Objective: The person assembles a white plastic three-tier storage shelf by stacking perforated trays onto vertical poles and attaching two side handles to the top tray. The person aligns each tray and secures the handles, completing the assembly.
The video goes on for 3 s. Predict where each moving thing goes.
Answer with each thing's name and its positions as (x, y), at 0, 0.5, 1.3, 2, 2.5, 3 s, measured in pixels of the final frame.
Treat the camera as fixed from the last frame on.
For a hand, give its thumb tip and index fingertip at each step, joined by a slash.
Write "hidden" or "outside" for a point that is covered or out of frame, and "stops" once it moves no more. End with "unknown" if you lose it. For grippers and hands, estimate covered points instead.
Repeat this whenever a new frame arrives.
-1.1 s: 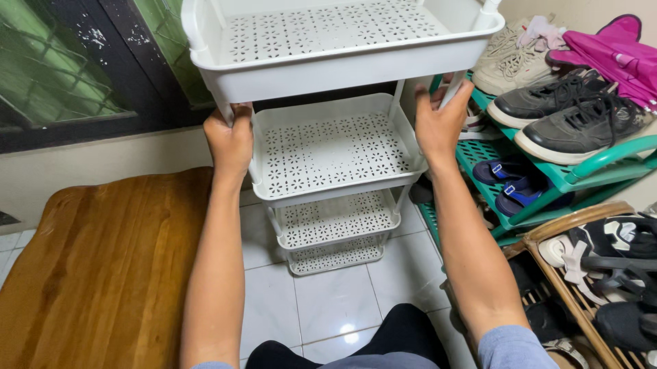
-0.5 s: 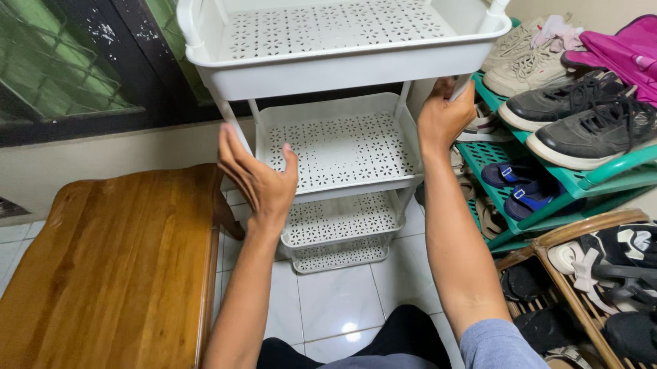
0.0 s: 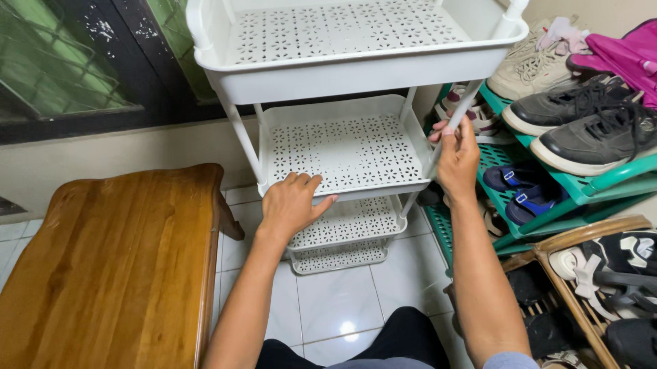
left hand: (334, 199)/(317, 182) (332, 198)/(315, 185) (301, 172)/(282, 164) (260, 134)/(261, 145) (263, 138)/(268, 147) (264, 141)/(266, 149)
right hand: (445, 132)/(446, 116) (445, 145)/(443, 130) (425, 153)/(448, 133) (337, 198)/(338, 186) stops

